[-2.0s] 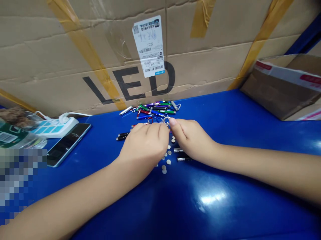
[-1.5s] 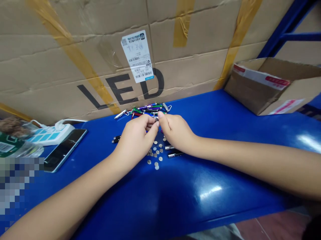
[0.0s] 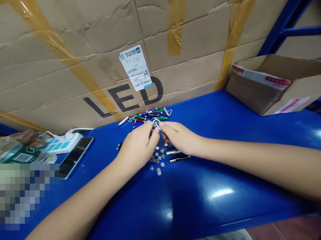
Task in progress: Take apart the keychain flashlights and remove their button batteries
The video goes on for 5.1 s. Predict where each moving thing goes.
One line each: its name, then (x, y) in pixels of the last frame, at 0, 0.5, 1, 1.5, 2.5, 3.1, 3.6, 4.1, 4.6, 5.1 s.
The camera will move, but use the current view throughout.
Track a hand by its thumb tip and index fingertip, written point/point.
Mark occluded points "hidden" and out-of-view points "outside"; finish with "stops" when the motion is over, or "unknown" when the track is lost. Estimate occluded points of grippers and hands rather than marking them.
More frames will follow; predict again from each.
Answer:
silver carabiner clip: (157, 125) (158, 132) (158, 132) (157, 133) (157, 131) (156, 142) (167, 137) (174, 147) hidden hidden
silver carabiner clip: hidden hidden hidden hidden (138, 163) (138, 163) (137, 161) (132, 165) (132, 161) (137, 152)
silver flashlight end cap: hidden hidden hidden hidden (157, 134) (158, 146) (145, 161) stops
silver flashlight end cap: hidden hidden hidden hidden hidden (140, 163) (139, 164) (139, 164) (144, 159) (139, 153)
left hand: (157, 129)/(154, 137) (153, 135)/(148, 141) (158, 137)/(151, 144) (159, 137)/(151, 144) (164, 134)/(161, 135) (160, 151)/(163, 151) (142, 160)/(147, 155) (133, 167)/(136, 160) (130, 161)/(131, 164) (137, 154)/(145, 145)
right hand: (158, 121)/(165, 136) (156, 136)/(160, 135) (163, 137)/(163, 134) (162, 139)/(163, 139) (161, 134)/(165, 131) (159, 143)/(161, 139) (177, 139)/(176, 138) (183, 146)/(172, 140) (141, 170)/(130, 156) (143, 151)/(141, 145)

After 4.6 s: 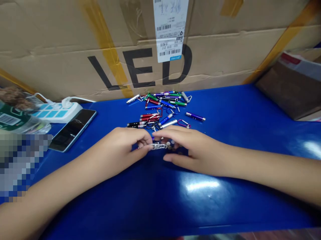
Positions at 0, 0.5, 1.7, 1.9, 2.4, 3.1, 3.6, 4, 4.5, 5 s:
silver carabiner clip: (157, 146) (170, 137) (170, 134) (169, 134) (166, 146) (172, 139) stops
purple carabiner clip: hidden hidden hidden hidden hidden hidden (147, 146) (159, 142) (166, 135) (165, 143)
silver flashlight end cap: (168, 145) (167, 137) (172, 139) (171, 139) (162, 145) (153, 151) stops
left hand: (149, 144)/(150, 149) (163, 138)/(173, 129) (171, 145)/(169, 141) (173, 146)/(163, 137) (175, 160)/(172, 157) (151, 147)/(147, 144) (145, 142)/(145, 142) (154, 139)/(153, 141) (162, 136)/(166, 131) (162, 147)/(165, 143)
right hand: (165, 157)/(151, 139) (170, 136)/(165, 129) (176, 141)/(176, 137) (175, 141)/(176, 137) (171, 152)/(173, 148) (182, 139)/(182, 142) (173, 141)/(174, 143) (167, 147)/(159, 139) (165, 141)/(166, 136) (167, 142)/(173, 144)

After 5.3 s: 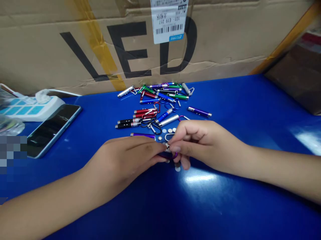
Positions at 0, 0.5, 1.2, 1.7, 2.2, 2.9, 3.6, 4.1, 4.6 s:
purple carabiner clip: (172, 153) (177, 163) (162, 158) (150, 148) stops
black carabiner clip: (155, 128) (155, 128) (155, 128) (156, 127) (161, 131) (166, 126) (168, 130) (165, 131) (170, 130)
silver flashlight end cap: (168, 145) hidden hidden (154, 149) stops
silver flashlight end cap: hidden hidden hidden hidden (155, 127) (162, 137) (158, 131) (158, 128) (158, 125)
left hand: (160, 158)/(168, 154) (172, 169)/(178, 165) (159, 160)/(165, 159) (152, 126)/(148, 125) (156, 126)/(153, 126) (168, 142)/(159, 129) (157, 135)/(158, 125) (157, 133)/(161, 132) (158, 131)/(158, 127)
right hand: (169, 147)/(176, 151) (162, 150)/(177, 154) (167, 142)/(178, 141) (171, 140)/(173, 138) (166, 140)/(160, 126) (167, 136)/(174, 142) (167, 144)/(150, 118) (166, 139)/(158, 136) (163, 137)/(173, 144)

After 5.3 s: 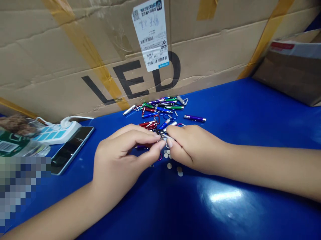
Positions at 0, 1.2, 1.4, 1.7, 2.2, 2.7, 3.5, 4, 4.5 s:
black carabiner clip: (165, 138) (170, 143) (171, 145) stops
purple carabiner clip: hidden hidden (181, 127) (181, 127) (181, 127) (184, 126) (175, 127) (169, 127) (172, 138)
silver flashlight end cap: (161, 135) hidden hidden (152, 139) (152, 139) (152, 139) hidden hidden hidden
silver flashlight end cap: hidden hidden hidden (187, 131) (187, 131) (188, 129) (171, 127) (171, 123) (167, 132)
left hand: (161, 142)/(161, 143) (150, 141)/(152, 139) (149, 141)/(152, 140) (136, 131)/(141, 131) (137, 137)/(137, 136) (145, 138)/(145, 135) (179, 131)/(178, 119) (170, 137)/(170, 120) (168, 135)/(172, 130)
right hand: (167, 142)/(171, 145) (178, 142)/(181, 141) (183, 143)/(179, 143) (181, 121)/(184, 123) (183, 116)/(183, 118) (193, 125)/(190, 127) (178, 126)/(177, 128) (172, 123)/(173, 126) (174, 135)/(165, 129)

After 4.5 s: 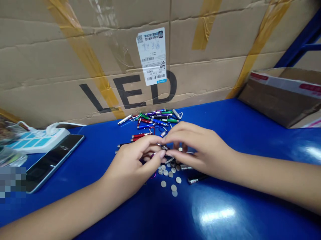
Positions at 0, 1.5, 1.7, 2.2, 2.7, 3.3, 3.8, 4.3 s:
purple carabiner clip: (168, 154) (168, 147) (167, 149) (168, 154) (168, 153) (167, 157) (173, 148) (186, 145)
silver flashlight end cap: (164, 148) (160, 147) (160, 146) (161, 150) (160, 148) (162, 149) (157, 157) (155, 162)
left hand: (164, 151)/(168, 145) (162, 148)/(158, 143) (162, 147)/(159, 143) (165, 155)/(162, 149) (163, 154)/(161, 148) (164, 153)/(163, 149) (156, 156)/(160, 156) (145, 166)/(155, 167)
right hand: (170, 152)/(161, 144) (168, 154)/(165, 148) (171, 151)/(168, 146) (174, 154)/(170, 149) (169, 159)/(171, 153) (172, 153)/(171, 154) (175, 152)/(178, 149) (188, 148)/(190, 147)

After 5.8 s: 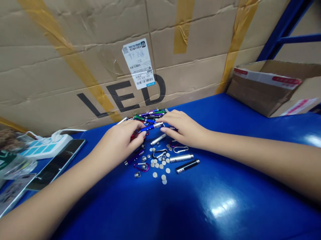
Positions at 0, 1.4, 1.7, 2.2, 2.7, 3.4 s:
blue keychain flashlight: (150, 127) (148, 148) (148, 152) (150, 155) (147, 160) (147, 162)
left hand: (146, 133)/(145, 131) (146, 152)/(144, 155) (148, 155)/(145, 157) (150, 159)/(151, 152) (148, 161)/(150, 157) (143, 162)/(150, 161)
right hand: (161, 129)/(155, 124) (157, 148)/(168, 144) (160, 152)/(166, 147) (162, 154)/(167, 151) (167, 153)/(173, 149) (167, 152)/(167, 149)

